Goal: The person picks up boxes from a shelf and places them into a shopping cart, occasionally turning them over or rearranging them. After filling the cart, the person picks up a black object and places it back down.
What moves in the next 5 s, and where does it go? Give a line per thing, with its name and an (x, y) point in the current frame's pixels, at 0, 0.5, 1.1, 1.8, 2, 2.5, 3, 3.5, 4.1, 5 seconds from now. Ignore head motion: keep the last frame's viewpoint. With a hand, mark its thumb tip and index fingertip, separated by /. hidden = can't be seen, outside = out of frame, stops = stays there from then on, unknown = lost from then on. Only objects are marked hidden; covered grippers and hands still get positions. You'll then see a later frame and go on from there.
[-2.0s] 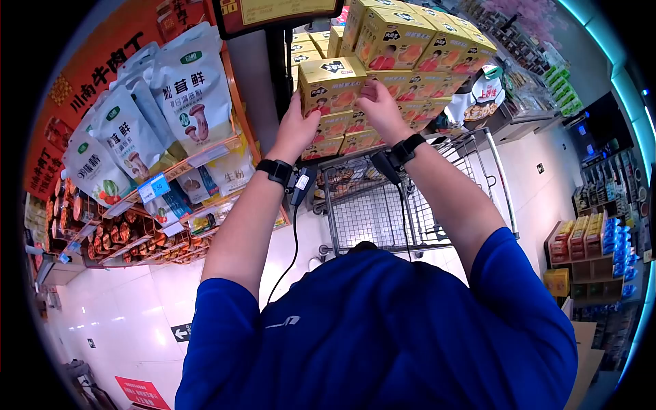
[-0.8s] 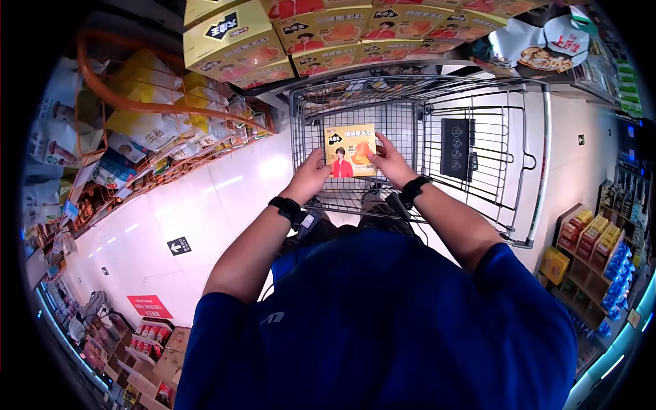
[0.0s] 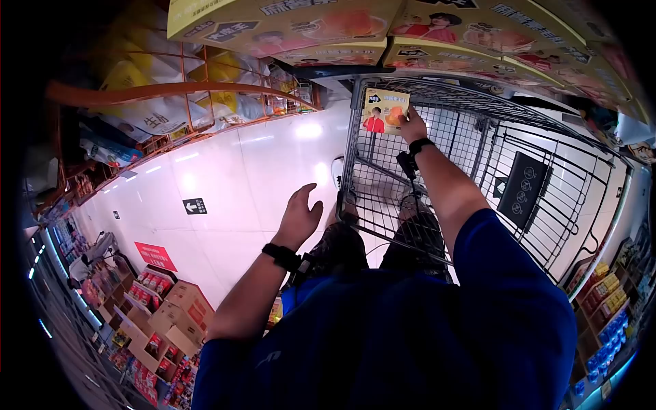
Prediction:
yellow snack box: (282, 20) (282, 20) outside (264, 20) (275, 118) (440, 176) (423, 124) (427, 120) stops
left hand: (318, 200)/(311, 181) (271, 70)/(170, 20) (237, 20)/outside (221, 80)/(183, 29) (227, 187)/(204, 138) (428, 195)/(433, 165) (410, 146)/(402, 121) (395, 146)/(399, 114) unknown
right hand: (398, 111)/(408, 99) (454, 148)/(462, 131) (497, 222)/(510, 191) (334, 92)/(362, 39) (332, 253)/(377, 218) (470, 183)/(482, 161) (446, 122)/(449, 113) (456, 113)/(458, 115) unknown

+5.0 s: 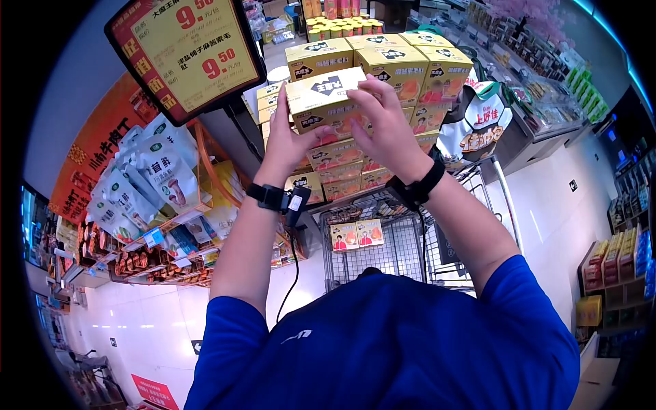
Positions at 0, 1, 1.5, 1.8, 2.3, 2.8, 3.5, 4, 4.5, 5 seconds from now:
yellow snack box: (328, 104) (391, 224) (402, 233) (395, 229) stops
yellow snack box: (336, 136) (336, 136) (336, 136) (336, 136) (336, 136) (336, 136) (335, 127) (342, 142) (414, 206) (424, 226)
left hand: (331, 127)/(292, 82) (387, 229)/(380, 221) (397, 234)/(394, 231) (392, 229)/(387, 228) (386, 227)/(383, 228) (357, 187)/(356, 187) (323, 132)/(310, 116) (325, 141)/(314, 130) (410, 211)/(400, 198) (421, 227)/(416, 223)
right hand: (355, 118)/(350, 92) (404, 220)/(405, 210) (409, 228)/(408, 229) (401, 224)/(401, 228) (402, 220)/(410, 226) (422, 188)/(415, 189) (359, 138)/(368, 124) (363, 148)/(377, 130) (431, 204)/(435, 197) (434, 221)/(438, 219)

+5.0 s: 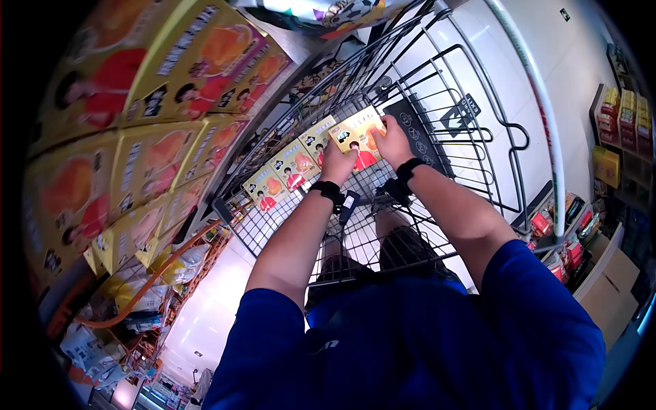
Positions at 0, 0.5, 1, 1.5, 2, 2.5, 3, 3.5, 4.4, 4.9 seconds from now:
yellow snack box: (360, 138) (356, 123) (352, 120) (352, 121) (354, 118) (361, 116) (357, 121) (363, 117) stops
left hand: (355, 144)/(345, 135) (349, 134)/(339, 126) (350, 132)/(333, 124) (346, 137)/(332, 116) (346, 124)/(334, 112) (362, 122)/(351, 115) (356, 127)/(346, 120) (277, 189)/(264, 170) unknown
right hand: (373, 127)/(381, 117) (367, 118)/(374, 105) (360, 124)/(372, 104) (365, 124)/(374, 103) (363, 138)/(376, 119) (358, 146)/(359, 144) (356, 151)/(358, 148) (330, 172)/(328, 165) unknown

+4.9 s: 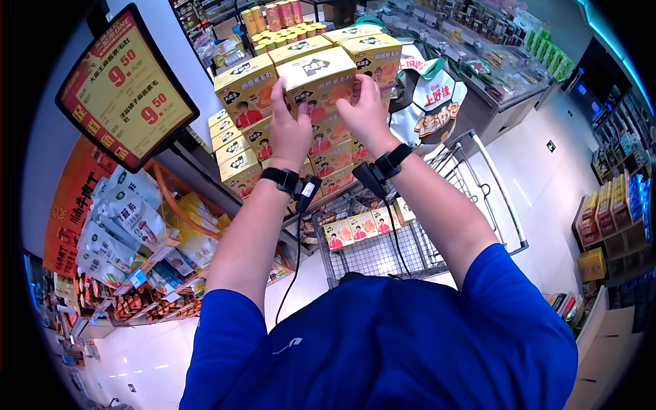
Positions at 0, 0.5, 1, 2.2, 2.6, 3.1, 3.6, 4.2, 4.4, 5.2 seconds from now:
yellow snack box: (318, 84) (354, 191) (366, 256) (348, 258) stops
yellow snack box: (328, 134) (328, 134) (328, 134) (328, 134) (328, 134) (328, 134) (331, 132) (371, 231) (380, 248) (371, 252)
left hand: (307, 102)/(282, 77) (345, 208)/(322, 182) (359, 245)/(352, 245) (348, 255)/(346, 248) (332, 220)/(334, 218) (312, 146)/(289, 124) (326, 149)/(303, 130) (358, 234)/(353, 222) (368, 251)/(366, 245) (359, 251)/(356, 249)
right hand: (341, 96)/(355, 75) (372, 203)/(379, 175) (377, 244)/(378, 239) (360, 247)/(356, 249) (391, 203)/(386, 202) (351, 134)/(358, 115) (344, 142)/(356, 117) (381, 226)/(380, 220) (384, 238)/(384, 239) (375, 244)/(376, 246)

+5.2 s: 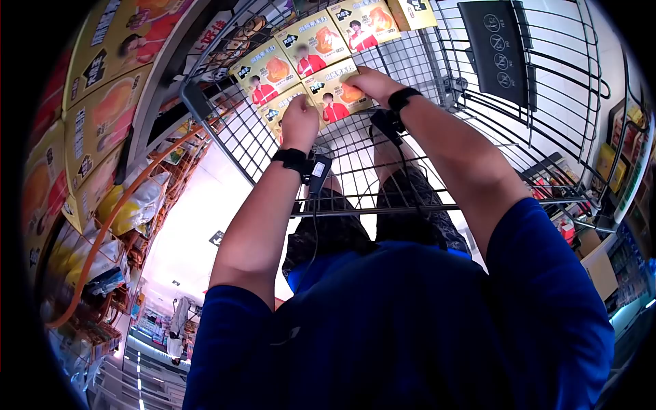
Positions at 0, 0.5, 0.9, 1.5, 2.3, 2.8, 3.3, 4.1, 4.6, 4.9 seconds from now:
yellow snack box: hidden hidden hidden hidden (42, 272) (74, 271) (411, 87) (382, 67) stops
left hand: (308, 102)/(304, 93) (201, 147)/(210, 129) unknown
right hand: (343, 78)/(347, 74) (387, 67)/(370, 61) unknown

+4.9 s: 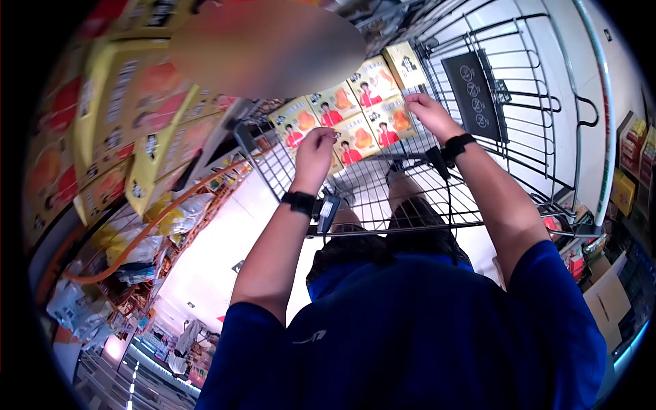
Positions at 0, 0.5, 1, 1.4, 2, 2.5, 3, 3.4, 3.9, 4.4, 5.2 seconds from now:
yellow snack box: hidden (140, 70) (164, 148) (329, 185) (438, 112) (420, 103) (424, 111) stops
left hand: (328, 132)/(333, 130) (120, 147)/(90, 146) (131, 234)/(91, 219) (289, 223)/(260, 189) (383, 186)/(379, 166) (339, 186)/(333, 174) (247, 188)/(244, 172) unknown
right hand: (406, 102)/(404, 100) (164, 125)/(160, 47) (156, 227)/(126, 159) (314, 231)/(346, 163) (439, 133)/(466, 117) (418, 124)/(436, 109) (424, 102)/(431, 92) unknown

